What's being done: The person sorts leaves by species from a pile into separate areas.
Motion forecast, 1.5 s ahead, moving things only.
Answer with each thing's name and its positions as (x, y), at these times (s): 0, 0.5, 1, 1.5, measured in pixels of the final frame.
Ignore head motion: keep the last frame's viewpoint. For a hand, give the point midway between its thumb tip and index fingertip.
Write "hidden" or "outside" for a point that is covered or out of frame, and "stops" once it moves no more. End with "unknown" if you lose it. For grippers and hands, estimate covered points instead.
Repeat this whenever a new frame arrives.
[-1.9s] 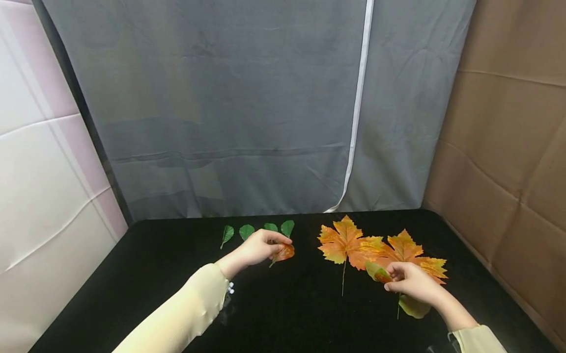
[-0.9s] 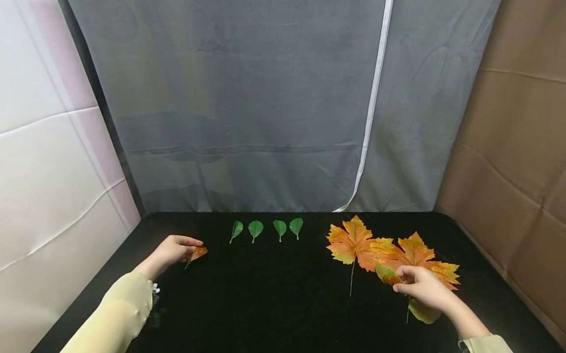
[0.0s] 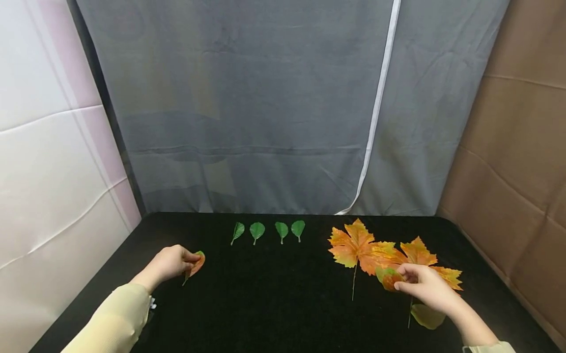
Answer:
small orange leaf: (389, 278) (372, 263) (336, 253) (315, 246)
right hand: (379, 280) (361, 264) (324, 250) (302, 243)

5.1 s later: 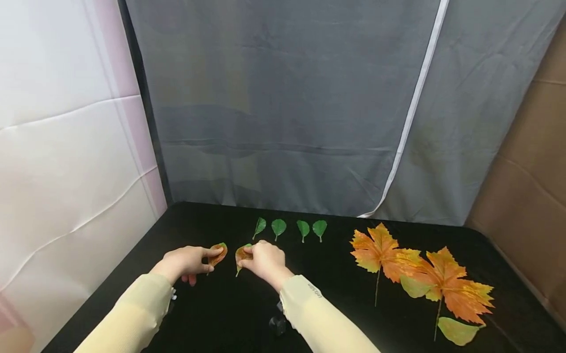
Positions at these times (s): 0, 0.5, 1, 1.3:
left hand: (206, 260) (209, 257) (219, 248) (228, 238)
right hand: (230, 255) (230, 253) (241, 248) (261, 244)

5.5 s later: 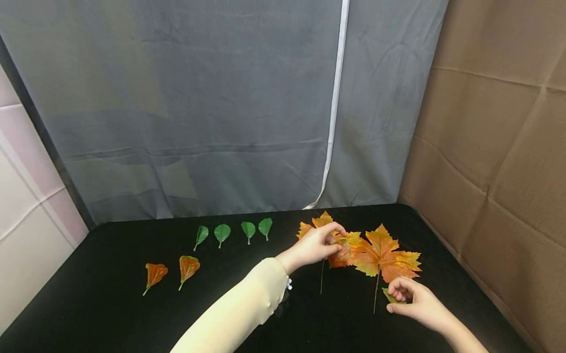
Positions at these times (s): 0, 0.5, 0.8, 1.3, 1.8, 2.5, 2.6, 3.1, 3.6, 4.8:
small orange leaf: (340, 253) (334, 251) (328, 251) (323, 251) (304, 255) (247, 251) (239, 251) (220, 263) (217, 267) (215, 269)
small orange leaf: (392, 297) (391, 296) (391, 297) (391, 297) (391, 296) (391, 296) (391, 296) (391, 295) (392, 296) (385, 277)
left hand: (330, 243) (326, 243) (321, 243) (316, 247) (297, 251) (241, 246) (233, 246) (213, 256) (208, 263) (206, 271)
right hand: (376, 298) (375, 298) (375, 298) (376, 297) (375, 296) (376, 297) (376, 297) (376, 297) (376, 296) (373, 272)

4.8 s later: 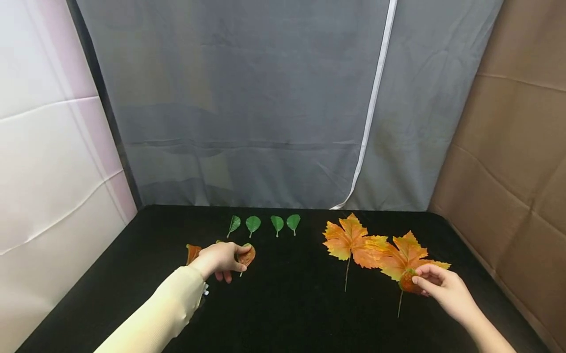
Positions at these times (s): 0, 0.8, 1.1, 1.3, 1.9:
small orange leaf: (410, 281) (360, 253) (342, 253) (331, 252) (299, 248)
right hand: (398, 275) (347, 245) (329, 243) (318, 243) (291, 239)

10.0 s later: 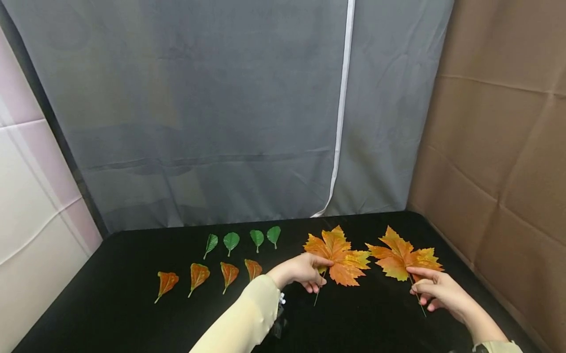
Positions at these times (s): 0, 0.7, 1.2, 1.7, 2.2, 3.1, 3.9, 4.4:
large orange maple leaf: (335, 257) (323, 235) (315, 262) (311, 277) (311, 282) (312, 285) stops
left hand: (318, 272) (314, 253) (307, 280) (305, 297) (306, 306) (305, 309) (306, 289) (309, 302)

